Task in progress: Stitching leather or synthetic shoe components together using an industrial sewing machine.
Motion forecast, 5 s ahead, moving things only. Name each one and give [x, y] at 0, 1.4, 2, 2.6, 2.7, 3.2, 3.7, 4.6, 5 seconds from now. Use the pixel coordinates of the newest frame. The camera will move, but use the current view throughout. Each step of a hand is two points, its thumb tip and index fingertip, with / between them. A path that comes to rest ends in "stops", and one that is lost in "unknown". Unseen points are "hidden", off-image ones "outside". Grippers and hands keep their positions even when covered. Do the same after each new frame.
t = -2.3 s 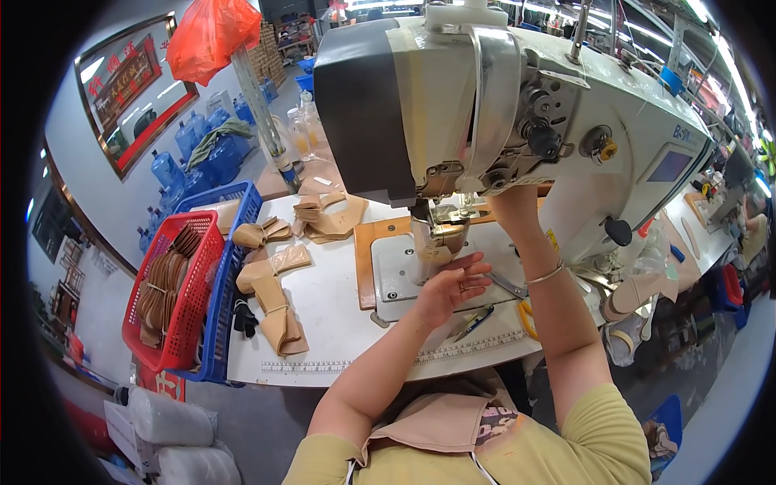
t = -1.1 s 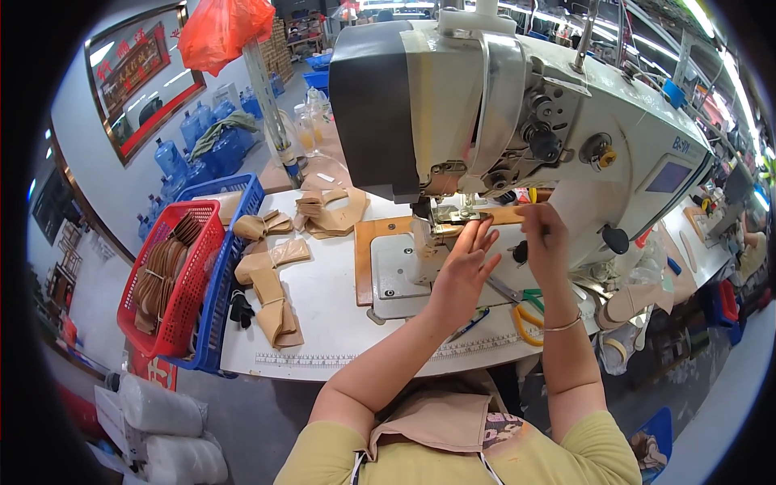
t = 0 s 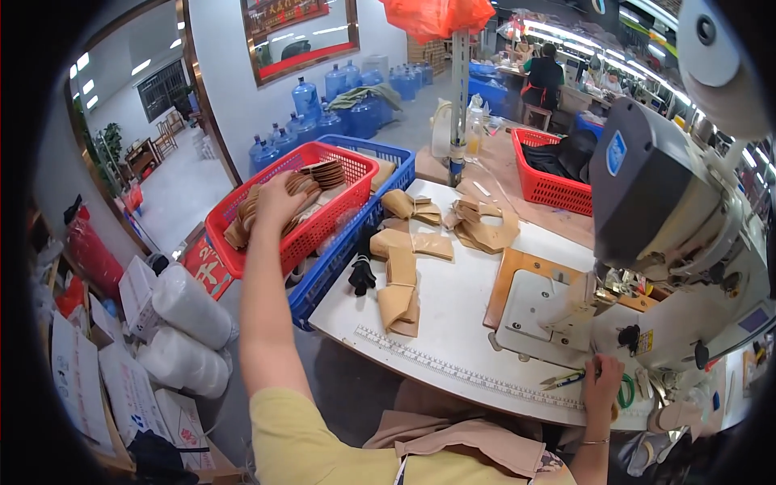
small tied bundle of tan insoles: [298, 190] [470, 239] [548, 263] stops
large tied bundle of tan insoles: [251, 216] [284, 221] [352, 165] [445, 236] stops
medium tied bundle of tan insoles: [325, 175] [325, 175] [330, 174] [335, 174] [334, 174] [330, 173] [311, 185] [400, 224] [400, 224]
stack of tan insoles with red writing: [318, 205] [318, 205] [318, 205] [318, 205] [318, 205] [318, 205] [318, 205] [331, 218] [267, 187]
bundle of black straps: [363, 269] [363, 269] [363, 269] [363, 269] [363, 269] [363, 269] [363, 269] [435, 211] [430, 219]
yellowish tie band: hidden [329, 211] [329, 211] [329, 211] [329, 211] [329, 211] [329, 211] [330, 215] [265, 170]
left hand: [305, 195]/[298, 182] [279, 212]/[269, 193] [321, 172]/[307, 134] [322, 180]/[336, 159] [323, 177]/[335, 160] [320, 161]/[324, 161] [305, 169]/[308, 171] [335, 225]/[323, 212] [252, 182]/[278, 175]
right hand: [591, 366]/[597, 361] [460, 270]/[473, 238] [373, 251]/[416, 198] [465, 343]/[470, 316] [463, 340]/[467, 317] [351, 338]/[339, 322] [304, 324]/[306, 312] [456, 236]/[448, 224] [424, 304]/[426, 276]

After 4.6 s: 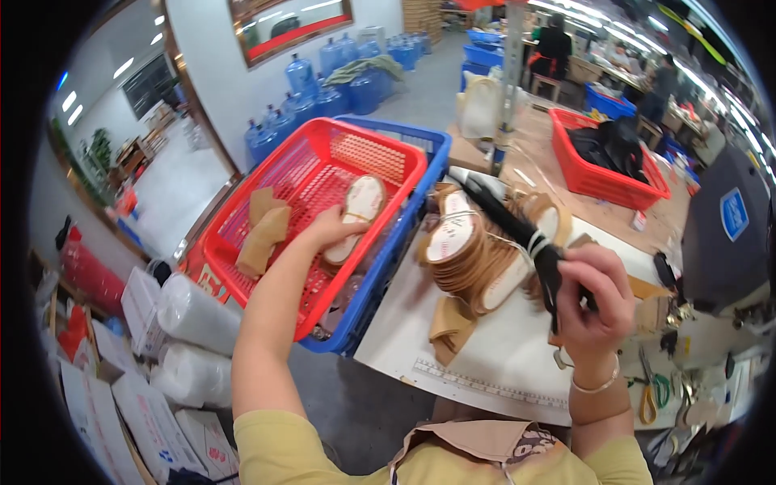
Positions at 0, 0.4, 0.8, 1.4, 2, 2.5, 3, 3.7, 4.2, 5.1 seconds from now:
stack of tan insoles with red writing: [355, 217] [286, 203] [576, 415] [604, 421] [569, 321] [590, 343] [556, 312] [565, 323] [674, 390] [674, 390]
bundle of black straps: [531, 240] [502, 235] stops
single tan insole: hidden hidden hidden hidden hidden hidden [529, 267] [520, 264] [557, 416] [629, 332]
small thread snips: [619, 388] [619, 388] [619, 388] [619, 388] [619, 388] [619, 388] [619, 388] [619, 388] [604, 398] [669, 385]
yellowish tie band: [356, 216] [277, 181] [567, 401] [599, 405] [632, 363] [651, 333] stops
left hand: [364, 228]/[346, 212] [261, 201]/[293, 181] [539, 358]/[573, 354] [581, 385]/[582, 377] [534, 283]/[528, 261] [550, 341]/[557, 286] [532, 301]/[512, 273] [522, 291]/[509, 268] [582, 395]/[601, 361] [630, 318]/[629, 291]
right hand: [560, 276]/[558, 267] [500, 339]/[508, 311] [584, 410]/[592, 395] [611, 407]/[615, 404] [585, 418]/[591, 413] [568, 385]/[574, 360] [542, 297]/[533, 294] [612, 399]/[620, 384] [609, 387]/[598, 387] [661, 379]/[656, 373]

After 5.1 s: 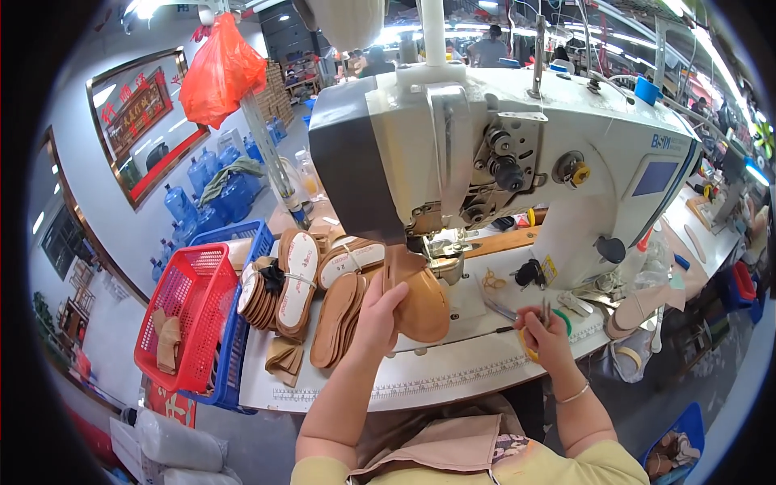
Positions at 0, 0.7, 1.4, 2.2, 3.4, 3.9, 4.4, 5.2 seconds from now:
single tan insole: [418, 297] [403, 288] [366, 288] stops
left hand: [398, 286]/[399, 264] [380, 269]/[393, 252] [392, 292]/[398, 280] [396, 294]/[400, 284] stops
right hand: [526, 315]/[519, 313] [611, 288]/[608, 280] [660, 209]/[667, 185] [654, 217]/[661, 193] [643, 224]/[654, 189] [651, 221]/[659, 189] stops

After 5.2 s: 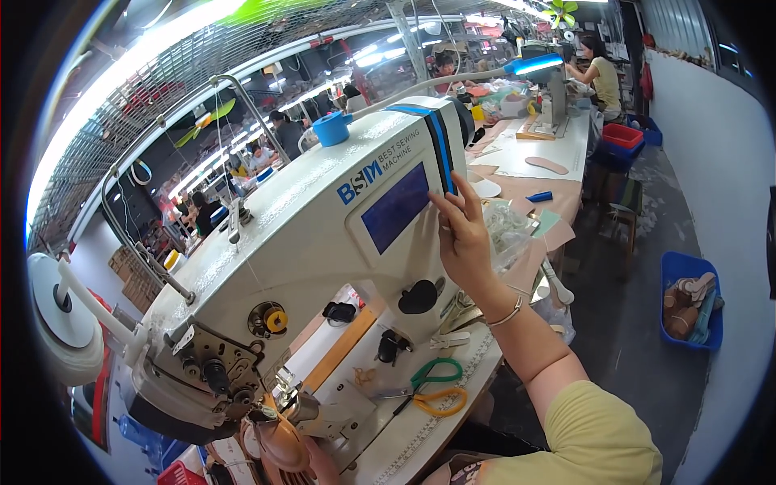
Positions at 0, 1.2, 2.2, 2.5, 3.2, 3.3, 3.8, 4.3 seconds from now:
single tan insole: [284, 445] [283, 443] [284, 443] [284, 444] [299, 432] [295, 432] [305, 425] [307, 429]
left hand: [305, 433]/[306, 424] [305, 433]/[306, 423] [304, 433]/[309, 424] [304, 433]/[313, 423] [262, 440]/[265, 415] [246, 437]/[260, 414] [271, 404]/[281, 398] [269, 410]/[278, 400]
right hand: [450, 223]/[430, 195] [452, 220]/[434, 195] [449, 228]/[428, 199] [449, 228]/[427, 201] [367, 380]/[343, 381] [343, 400]/[321, 400] [318, 405]/[297, 403] [321, 410]/[293, 410]

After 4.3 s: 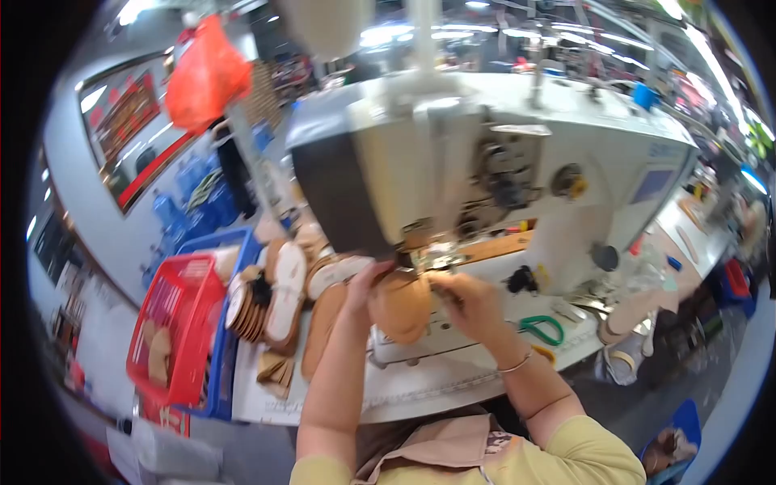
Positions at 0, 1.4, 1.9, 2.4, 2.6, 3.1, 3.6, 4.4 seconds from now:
single tan insole: [401, 302] [369, 292] [369, 294] [369, 294] [370, 293] [370, 293] [398, 301] [401, 300]
left hand: [380, 261]/[395, 258] [384, 289]/[385, 274] [386, 287]/[384, 271] [388, 284]/[383, 266] [389, 285]/[383, 266] [394, 283]/[384, 264] [387, 286]/[392, 262] [380, 254]/[401, 250]
right hand: [449, 293]/[433, 275] [633, 221]/[643, 188] [631, 220]/[639, 185] [634, 215]/[642, 183] [634, 215]/[645, 186] [638, 213]/[646, 187] [578, 262]/[576, 240] [693, 190]/[690, 184]

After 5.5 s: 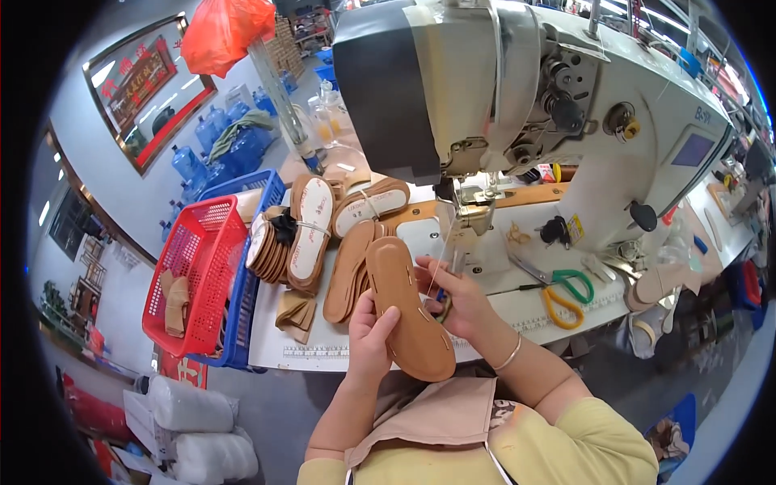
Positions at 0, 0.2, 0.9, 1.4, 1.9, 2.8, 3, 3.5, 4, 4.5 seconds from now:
single tan insole: [407, 309] [417, 307] [421, 290] [380, 271] [398, 295] [436, 267] [444, 256] [434, 242] stops
small thread snips: [443, 303] [454, 301] [472, 284] [509, 300] [462, 300] hidden hidden hidden hidden hidden
left hand: [396, 309]/[392, 288] [404, 307]/[403, 286] [401, 277]/[402, 271] [364, 257]/[366, 253] [386, 282]/[382, 275] [418, 241]/[429, 235] [420, 207]/[428, 202] [433, 159]/[439, 156] [436, 149]/[438, 143] [437, 144]/[436, 138]
right hand: [439, 265]/[425, 264] [450, 258]/[437, 261] [469, 263]/[460, 263] [487, 284]/[483, 285] [465, 255]/[452, 254] [489, 298]/[474, 298] [644, 253]/[630, 252] [730, 143]/[725, 142] [726, 157]/[719, 153] [721, 160]/[715, 155]

